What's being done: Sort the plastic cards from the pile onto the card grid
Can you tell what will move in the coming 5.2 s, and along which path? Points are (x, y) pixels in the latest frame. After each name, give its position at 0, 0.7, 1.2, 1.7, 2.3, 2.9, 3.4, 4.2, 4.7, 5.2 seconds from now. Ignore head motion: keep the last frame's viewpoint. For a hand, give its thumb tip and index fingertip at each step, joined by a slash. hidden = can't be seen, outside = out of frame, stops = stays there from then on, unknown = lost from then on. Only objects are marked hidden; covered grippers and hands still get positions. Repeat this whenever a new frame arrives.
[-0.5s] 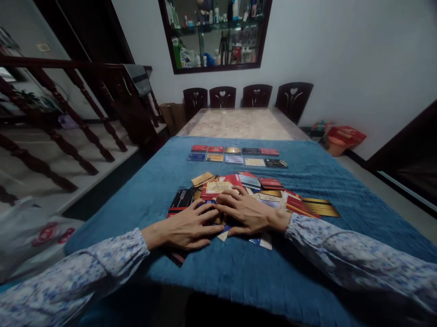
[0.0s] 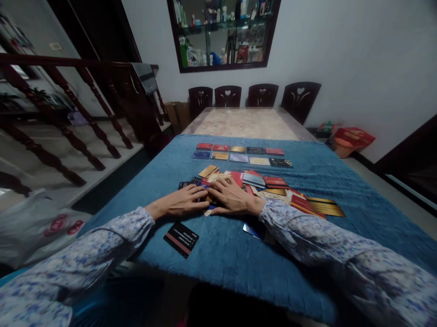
black plastic card: (181, 239) (184, 243) hidden hidden (208, 184) stops
left hand: (200, 207)/(209, 207) (186, 249)/(201, 234) (203, 197)/(202, 196) (215, 178)/(213, 179) (208, 173)/(207, 176) (205, 177)/(207, 180) (203, 173)/(204, 176) (196, 173)/(203, 172) (195, 173)/(204, 167) (195, 169)/(199, 165)
right hand: (208, 215)/(206, 193) (206, 205)/(206, 187) (216, 194)/(216, 186) (221, 180)/(215, 178) (216, 172)/(212, 168) (215, 174)/(213, 174) (216, 170)/(215, 172) (217, 170)/(214, 173) (217, 169)/(210, 164) (214, 170)/(209, 162)

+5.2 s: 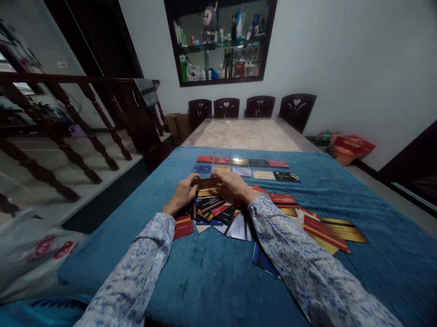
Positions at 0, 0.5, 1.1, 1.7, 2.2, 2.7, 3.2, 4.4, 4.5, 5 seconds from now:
gold plastic card: (208, 183) (207, 179) (212, 172) (221, 167) stops
left hand: (196, 185)/(200, 181) (198, 181)/(201, 176) (202, 180)/(207, 167) (211, 173)/(216, 165) (212, 174)/(217, 169) (211, 173)/(216, 171) (212, 173)/(217, 171) (209, 177)/(215, 173) (208, 178)/(214, 174) (203, 188)/(207, 184)
right hand: (216, 186)/(211, 177) (215, 182)/(209, 173) (218, 176)/(214, 167) (228, 175)/(226, 165) (228, 176)/(228, 169) (227, 176)/(227, 169) (227, 176)/(227, 169) (230, 170)/(228, 170) (230, 170)/(229, 172) (223, 178)/(220, 178)

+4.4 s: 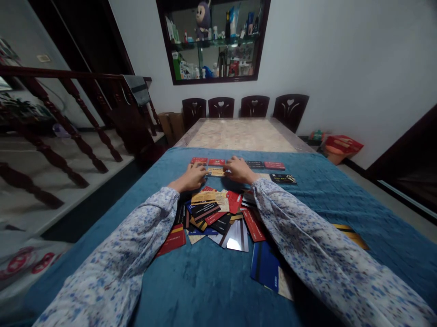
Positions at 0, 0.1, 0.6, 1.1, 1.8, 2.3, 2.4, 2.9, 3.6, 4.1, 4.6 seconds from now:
gold plastic card: (204, 196) (204, 196) (204, 196) (204, 196) (205, 197) (205, 196) (206, 195) (204, 192) (208, 192) (205, 191) (209, 187)
left hand: (203, 180)/(210, 176) (202, 182)/(209, 177) (197, 193)/(202, 188) (195, 204)/(199, 199) (198, 203)/(201, 202) (197, 197)/(199, 203) (195, 196)/(199, 201) (192, 196)/(201, 186) (194, 198)/(204, 184) (196, 199)/(201, 181) (198, 196)/(203, 181)
right hand: (225, 173)/(224, 173) (225, 173)/(224, 175) (218, 182)/(215, 182) (211, 200)/(209, 192) (211, 205)/(214, 201) (215, 194)/(213, 197) (216, 193)/(214, 196) (216, 193)/(207, 186) (216, 194)/(206, 184) (213, 191)/(209, 181) (217, 193)/(212, 179)

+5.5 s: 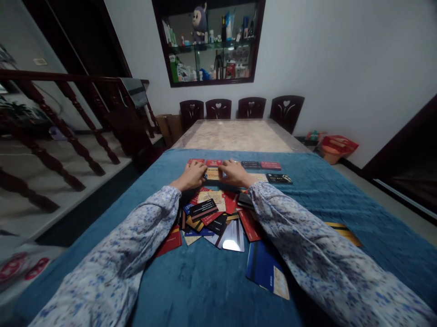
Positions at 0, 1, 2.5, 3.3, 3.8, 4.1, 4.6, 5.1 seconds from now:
left hand: (201, 180)/(208, 173) (202, 178)/(207, 175) (198, 178)/(203, 174) (192, 197)/(197, 193) (195, 214)/(200, 204) (196, 222)/(202, 210) (195, 219)/(201, 216) (190, 208)/(197, 209)
right hand: (220, 180)/(220, 175) (219, 178)/(219, 172) (222, 175)/(221, 173) (221, 189)/(218, 188) (216, 210)/(209, 200) (216, 215)/(210, 208) (217, 216)/(209, 208) (212, 206)/(216, 206)

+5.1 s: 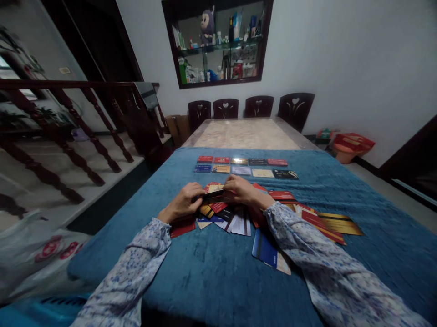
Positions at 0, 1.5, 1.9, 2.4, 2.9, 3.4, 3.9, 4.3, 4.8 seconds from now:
black plastic card: (214, 195) (214, 188) (213, 186) (213, 186) (214, 186) (219, 184) (236, 172) (248, 166) (257, 161)
left hand: (201, 198)/(208, 199) (202, 197)/(206, 182) (202, 195)/(206, 180) (202, 195)/(205, 180) (203, 195)/(206, 181) (207, 192)/(212, 181) (225, 179)/(231, 169) (238, 173)/(240, 165) (247, 167)/(248, 160)
right hand: (222, 197)/(225, 198) (227, 188)/(220, 181) (227, 189)/(219, 180) (224, 191)/(220, 178) (224, 191)/(221, 179) (230, 190)/(224, 180) (248, 180)/(241, 169) (259, 172)/(254, 165) (265, 167)/(263, 161)

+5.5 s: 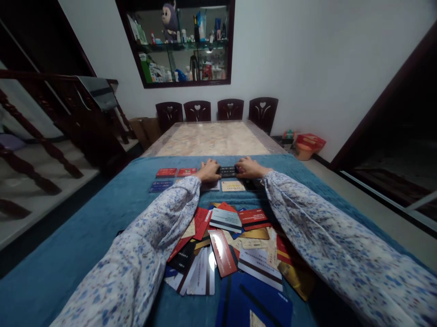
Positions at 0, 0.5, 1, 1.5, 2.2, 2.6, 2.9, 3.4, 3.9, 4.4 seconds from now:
left hand: (220, 177)/(221, 171) (219, 176)/(221, 172) (219, 175)/(221, 171) (220, 176)/(221, 172) (219, 180)/(223, 175) (224, 193)/(228, 186) (236, 209)/(238, 203) (248, 229)/(243, 222) (251, 232)/(244, 229) (244, 217)/(244, 221)
right hand: (237, 176)/(235, 170) (237, 175)/(234, 170) (236, 176)/(233, 171) (238, 176)/(235, 172) (240, 174)/(237, 172) (246, 183)/(243, 185) (253, 196)/(249, 195) (259, 218)/(255, 213) (262, 229)/(255, 222) (265, 219)/(256, 218)

